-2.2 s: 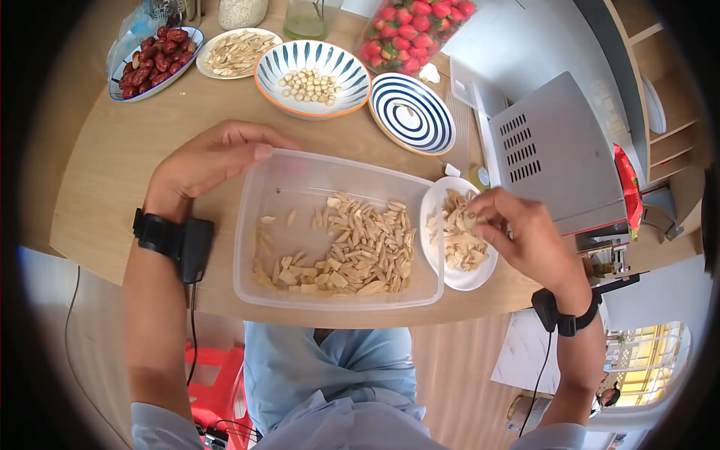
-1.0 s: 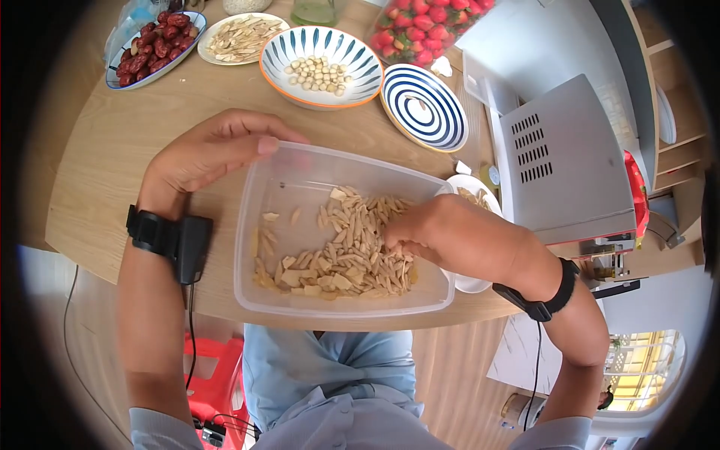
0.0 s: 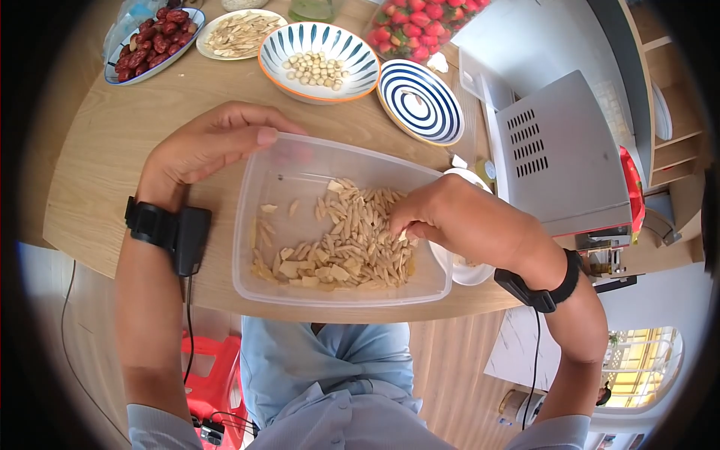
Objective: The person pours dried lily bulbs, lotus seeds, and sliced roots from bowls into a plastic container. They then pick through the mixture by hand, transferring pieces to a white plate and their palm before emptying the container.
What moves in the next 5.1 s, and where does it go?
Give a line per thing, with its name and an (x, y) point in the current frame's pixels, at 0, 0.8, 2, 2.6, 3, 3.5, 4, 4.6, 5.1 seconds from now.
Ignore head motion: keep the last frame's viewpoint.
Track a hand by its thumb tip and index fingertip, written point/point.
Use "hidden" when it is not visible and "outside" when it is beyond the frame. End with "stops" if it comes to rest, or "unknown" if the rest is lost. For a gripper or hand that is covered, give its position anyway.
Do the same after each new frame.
clear plastic container: (340, 223) (344, 224) (342, 222) (345, 224) (343, 225) (347, 225) (342, 225) (324, 218) (326, 218)
right hand: (415, 232)/(404, 226) (489, 229)/(486, 220) (471, 235)/(465, 230) (427, 267)/(425, 261) (418, 258)/(417, 255) (470, 242)/(470, 235) (481, 222)/(472, 203) (327, 255)/(285, 242) (317, 260)/(285, 251)

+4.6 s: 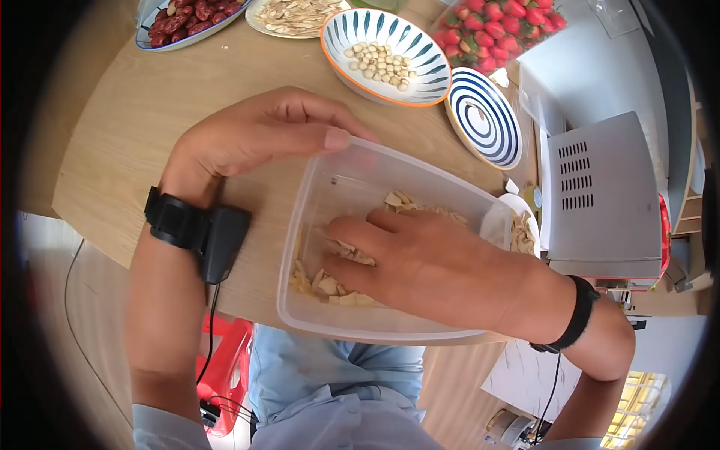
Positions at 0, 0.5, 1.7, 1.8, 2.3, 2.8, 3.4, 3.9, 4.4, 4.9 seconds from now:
clear plastic container: (388, 242) (391, 243) (391, 250) (391, 250) (389, 249) (403, 250) (400, 249) (400, 250) (399, 252) (389, 246)
pinch of pale dried slices: hidden hidden (376, 267) (380, 258) (396, 241) (552, 262) hidden hidden hidden hidden
left hand: (345, 146)/(368, 148) (350, 142)/(372, 150) (344, 142)/(367, 144) (342, 143)/(367, 144) (345, 142)/(367, 144) (341, 140)/(350, 144) (339, 137)/(354, 140) (338, 139)/(348, 143) (337, 131)/(352, 138) (332, 130)/(350, 134)
right hand: (380, 279)/(335, 259) (369, 283)/(334, 269) (386, 275)/(371, 270) (389, 268)/(378, 264) (401, 247)/(387, 249) (548, 269)/(535, 263) (541, 265)/(537, 252) (517, 280)/(508, 261) (411, 279)/(381, 269) (444, 295)/(428, 300)

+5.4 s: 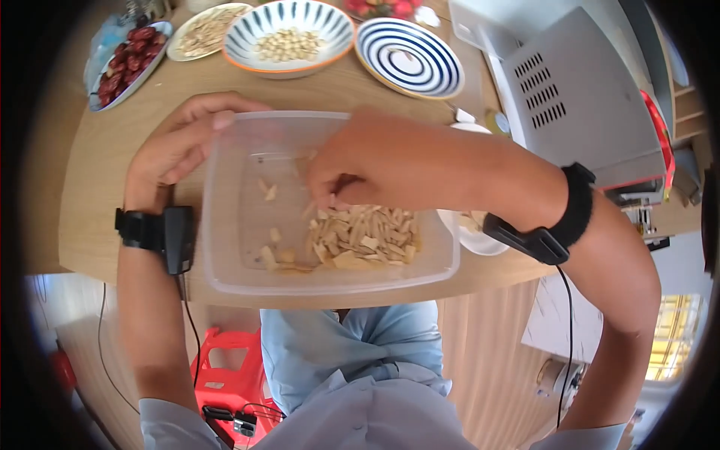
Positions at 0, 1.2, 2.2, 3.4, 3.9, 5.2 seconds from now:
right hand: (335, 195)/(331, 193) (415, 100)/(391, 94) (320, 193)/(321, 193) (520, 150)/(520, 143) (353, 165)/(343, 158) (347, 240)/(278, 234)

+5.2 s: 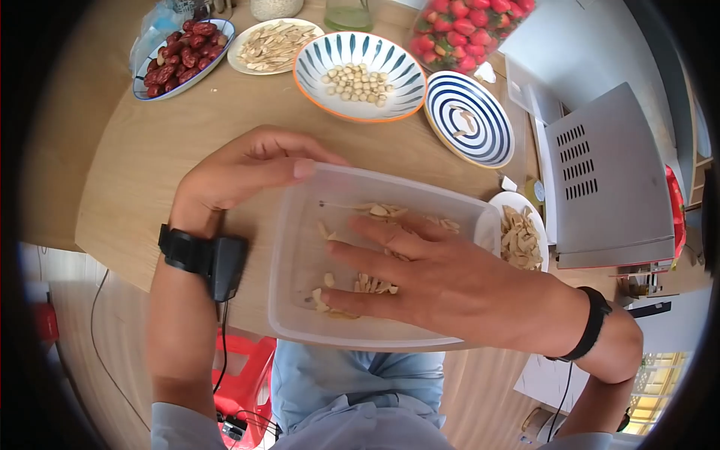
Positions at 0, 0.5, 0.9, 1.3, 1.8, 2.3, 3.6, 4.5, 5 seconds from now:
handful of dried root pieces: hidden hidden hidden hidden hidden (394, 262) (406, 250) (399, 259) (408, 253)
left hand: (311, 171)/(338, 168) (313, 166)/(338, 160) (375, 256)/(394, 236) (379, 241)/(384, 208) (380, 220)/(380, 206) (365, 172)/(417, 178) (377, 191)/(458, 201) (373, 197)/(432, 214) (395, 203)/(456, 204)
right hand: (405, 302)/(344, 289) (452, 292)/(419, 260) (502, 308)/(501, 273) (415, 277)/(369, 259) (423, 270)/(406, 254) (431, 297)/(404, 279) (554, 270)/(554, 261) (456, 266)/(459, 243) (549, 268)/(549, 263)

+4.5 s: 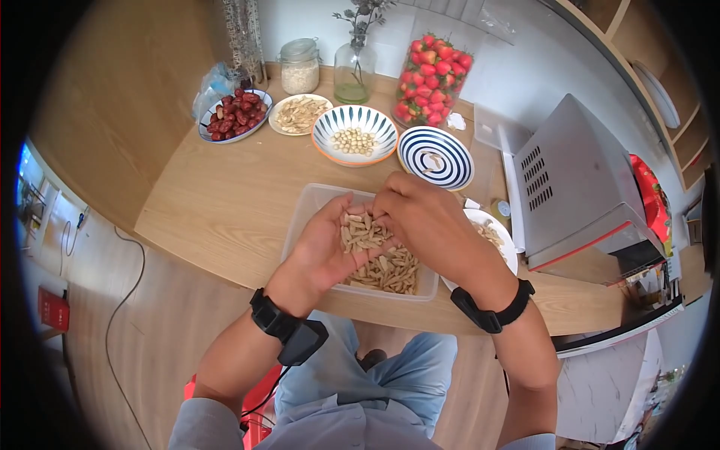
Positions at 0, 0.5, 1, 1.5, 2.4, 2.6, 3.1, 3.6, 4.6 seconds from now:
left hand: (347, 197)/(378, 204) (357, 198)/(396, 201) (346, 195)/(376, 200) (351, 200)/(371, 199) (360, 201)/(400, 206) (355, 201)/(396, 206) (346, 199)/(374, 199) (345, 203)/(369, 200) (348, 199)/(391, 202)
right hand: (389, 229)/(387, 212) (490, 250)/(489, 246) (372, 253)/(360, 218) (376, 239)/(362, 223) (417, 177)/(415, 170) (437, 160)/(435, 154) (383, 234)/(371, 208) (370, 239)/(359, 217) (414, 161)/(410, 157)

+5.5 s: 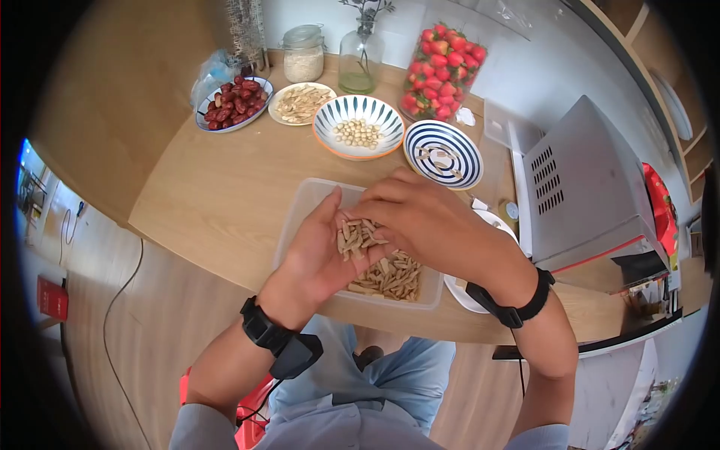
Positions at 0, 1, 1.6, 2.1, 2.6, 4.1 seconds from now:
handful of dried root pieces: (359, 236) (349, 223) (369, 234) (370, 234) (365, 227) (363, 235)
left hand: (336, 191)/(382, 198) (340, 187)/(368, 185) (356, 191)/(390, 193) (356, 194)/(400, 202) (353, 194)/(394, 197) (351, 196)/(382, 194)
right hand: (384, 237)/(362, 218) (352, 225)/(346, 210) (368, 214)/(366, 208) (417, 159)/(415, 150) (442, 146)/(429, 138) (389, 232)/(368, 218)

